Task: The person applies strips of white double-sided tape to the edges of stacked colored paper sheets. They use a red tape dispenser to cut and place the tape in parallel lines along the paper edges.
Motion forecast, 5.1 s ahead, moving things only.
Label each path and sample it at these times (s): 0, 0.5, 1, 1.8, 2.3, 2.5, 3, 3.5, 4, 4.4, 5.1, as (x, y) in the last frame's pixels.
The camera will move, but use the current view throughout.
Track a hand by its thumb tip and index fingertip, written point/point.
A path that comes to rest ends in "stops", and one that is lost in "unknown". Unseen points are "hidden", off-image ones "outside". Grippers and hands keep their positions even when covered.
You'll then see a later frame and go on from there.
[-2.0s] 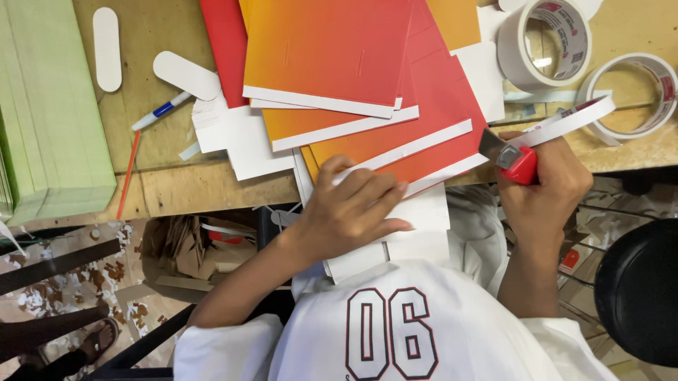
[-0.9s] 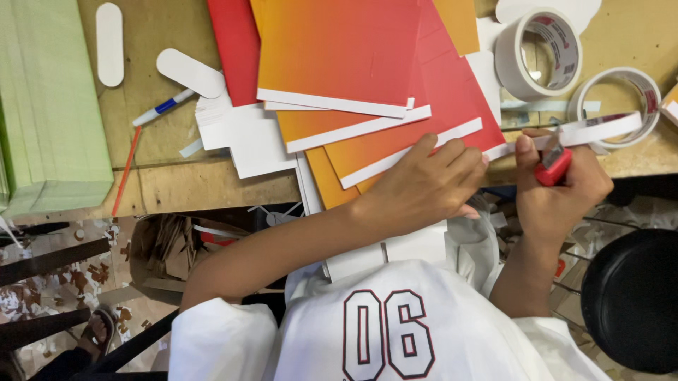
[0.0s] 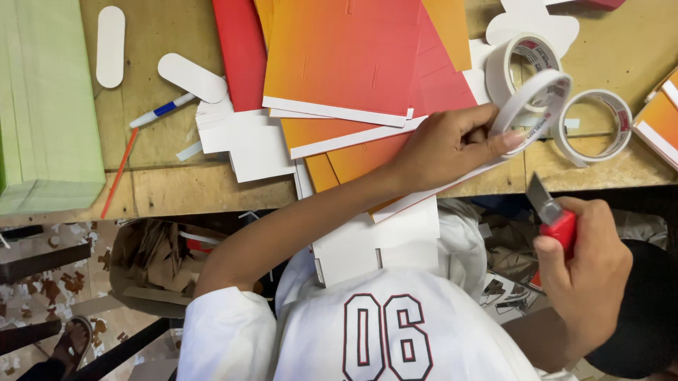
thin white double-sided tape roll: (532, 112) (536, 116) (552, 148) (633, 186) (512, 150) (501, 146) (501, 141) (525, 121) (465, 80) (466, 83) (473, 83)
red utility knife: (557, 224) (544, 201) (584, 206) (634, 228) (476, 182) (475, 178) (475, 174) (505, 172) (450, 120) (450, 121) (455, 124)
fanned stack of orange-red paper sheets: (344, 58) (344, 58) (344, 58) (376, 24) (344, 28) (341, 28) (316, 8) (303, 18) (296, 18) (301, 22) (306, 33)
orange-red gradient paper sheet: (390, 208) (390, 208) hidden hidden hidden hidden hidden (308, 164) (305, 160) (327, 169) (335, 128)
left hand: (517, 141)/(481, 148) (522, 143)/(480, 155) (532, 184)/(525, 183) (500, 160)/(525, 143) (458, 169)/(459, 165) (444, 169)/(448, 162) (424, 159)/(419, 146) (416, 135)/(414, 125) (408, 140)/(410, 133) (405, 152)/(417, 131) (283, 148)/(252, 104)
right hand: (544, 238)/(558, 210) (521, 208)/(556, 167) (532, 195)/(544, 167) (644, 215)/(635, 194) (460, 175)/(484, 181) (456, 170)/(478, 179) (456, 168)/(476, 172) (466, 160)/(493, 164) (432, 130)/(475, 103) (429, 130)/(475, 102) (428, 130)/(479, 111)

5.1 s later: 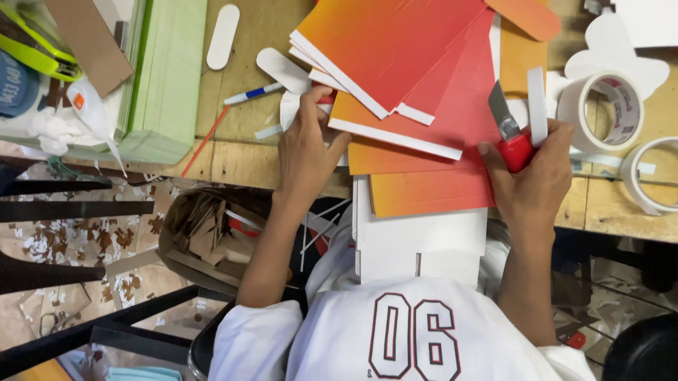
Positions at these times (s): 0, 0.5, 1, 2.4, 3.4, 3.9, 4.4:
thin white double-sided tape roll: (537, 106) (630, 125) (622, 222) (604, 229) (575, 186) (505, 162) (514, 155)
red utility knife: (512, 142) (582, 183) (583, 268) (585, 272) (571, 245) (492, 223) (495, 218)
fanned stack of orange-red paper sheets: (387, 40) (387, 51) (406, 82) stops
orange-red gradient paper sheet: (397, 125) (401, 130) (450, 138) stops
left hand: (345, 137)/(328, 93) (359, 143)/(332, 88) (383, 195)/(383, 125) (456, 248)/(438, 242) (415, 217)/(402, 201) (399, 226)/(377, 209) (398, 225)/(379, 209)
right hand: (483, 144)/(538, 133) (551, 153)/(601, 148) (672, 286)/(654, 264) (569, 227)/(614, 240) (506, 215)/(527, 221) (443, 209)/(463, 200) (444, 202)/(468, 191)

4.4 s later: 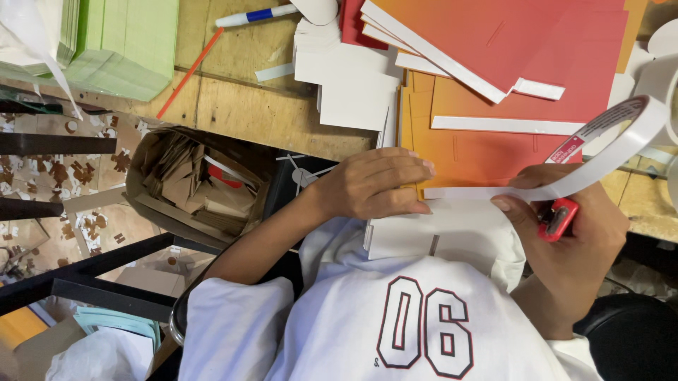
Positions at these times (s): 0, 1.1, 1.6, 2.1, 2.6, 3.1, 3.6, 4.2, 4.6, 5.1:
thin white double-sided tape roll: (604, 148) (592, 146) (578, 143) (573, 142) (593, 158) (639, 196) (532, 199) outside outside outside
red utility knife: (558, 219) (551, 219) (538, 212) (535, 208) (554, 224) (633, 254) (455, 282) (644, 208) (620, 189) (607, 185)
left hand: (433, 211)/(418, 192) (433, 210)/(413, 192) (435, 210)/(418, 192) (433, 210)/(414, 200) (432, 200)/(420, 199) (435, 201)/(409, 203) (426, 223)/(413, 208) (441, 186)/(423, 207) (454, 193)/(423, 206) (456, 192)/(424, 207)
right hand: (496, 192)/(528, 182) (489, 195)/(515, 187) (484, 189)/(515, 175) (483, 187)/(513, 180) (514, 189)/(513, 194) (602, 185)/(587, 203) (436, 235)/(454, 230) (634, 165)/(616, 182) (612, 159)/(616, 163) (609, 165)/(606, 166)

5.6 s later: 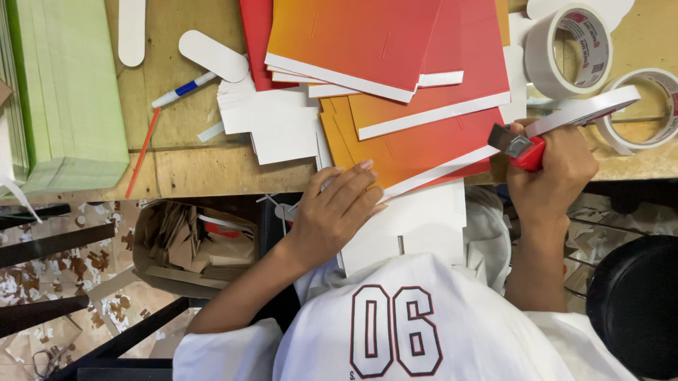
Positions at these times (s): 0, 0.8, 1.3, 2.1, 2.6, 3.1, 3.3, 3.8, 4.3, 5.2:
thin white double-sided tape roll: (583, 111) (589, 113) (617, 112) (545, 104) (611, 136) (649, 171) (649, 177) (602, 165) (555, 146) (619, 174)
red utility knife: (522, 149) (527, 150) (573, 161) (548, 180) (606, 202) (646, 214) (652, 220) (604, 198) (543, 183) (601, 234)
fanned stack of orange-red paper sheets: (355, 40) (355, 40) (355, 40) (355, 40) (355, 40) (355, 40) (355, 40) outside outside (329, 45)
orange-red gradient paper sheet: (432, 101) (432, 101) (432, 101) (432, 101) (432, 101) (432, 101) (432, 101) (437, 93) (420, 99) (402, 88)
orange-red gradient paper sheet: (430, 148) (430, 148) (430, 148) (430, 148) (430, 148) (403, 184) (406, 185) (444, 150) (457, 135) (397, 120)
left hand: (386, 201)/(377, 195) (465, 232)/(495, 143) (500, 160)/(542, 123) (508, 127)/(509, 123) (553, 165)/(601, 136) (511, 148)/(523, 122) (514, 159)/(538, 126) (529, 117)/(541, 116) (416, 151)/(446, 126) (464, 187)/(461, 161)
right hand: (517, 127)/(525, 133) (525, 130)/(527, 134) (539, 134)/(552, 130) (522, 185)/(561, 179) (554, 193)/(586, 180) (640, 183)/(635, 182) (643, 188)/(632, 189) (556, 174)/(554, 176) (513, 158)/(520, 156) (655, 206)/(633, 200)

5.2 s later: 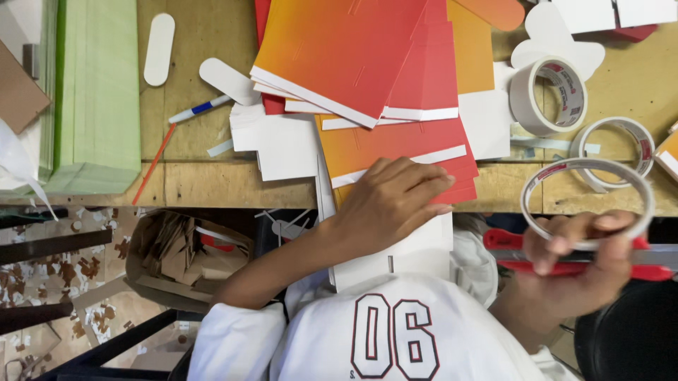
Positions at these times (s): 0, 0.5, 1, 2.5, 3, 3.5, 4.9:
thin white double-sided tape roll: (587, 203) (544, 217) (572, 193) (473, 158) (469, 151) (467, 152) (544, 149)
red utility knife: (572, 257) (550, 265) (545, 239) (465, 211) (454, 212) (451, 216) (514, 183)
left hand: (450, 208)/(448, 184) (479, 222)/(462, 221) (418, 217)/(406, 200) (345, 240)/(340, 213) (344, 238)/(339, 216) (342, 239)/(341, 214) (342, 249)/(348, 214)
right hand: (619, 233)/(599, 227) (638, 269)/(595, 237) (544, 200)/(569, 206) (423, 189)/(444, 186) (415, 191)/(427, 187) (412, 193)/(426, 189) (497, 152)/(501, 157)

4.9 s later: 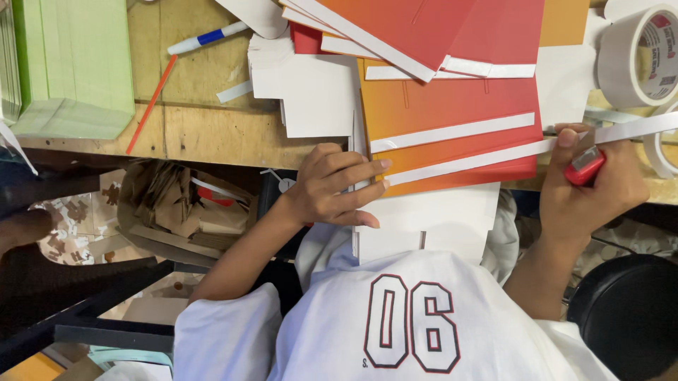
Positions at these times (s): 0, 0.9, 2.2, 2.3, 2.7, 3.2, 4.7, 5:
thin white double-sided tape roll: (636, 128) (634, 127) (574, 90) (575, 92) (568, 103) (616, 137) outside outside
red utility knife: (585, 166) (562, 159) (566, 220) (555, 224) (580, 182) (656, 219) (674, 290) (644, 270)
left hand: (376, 226)/(383, 185) (385, 227)/(389, 186) (553, 143)/(538, 137) (552, 126)/(532, 131) (542, 126)/(513, 139) (559, 172)/(596, 171) (542, 240)/(522, 238) (482, 221)/(467, 222)
right hand: (574, 127)/(572, 133) (565, 131)/(571, 137) (569, 220)/(580, 204) (522, 229)/(568, 215) (556, 186)/(588, 193) (622, 176)/(612, 167) (668, 243)/outside (617, 205)/(614, 207)

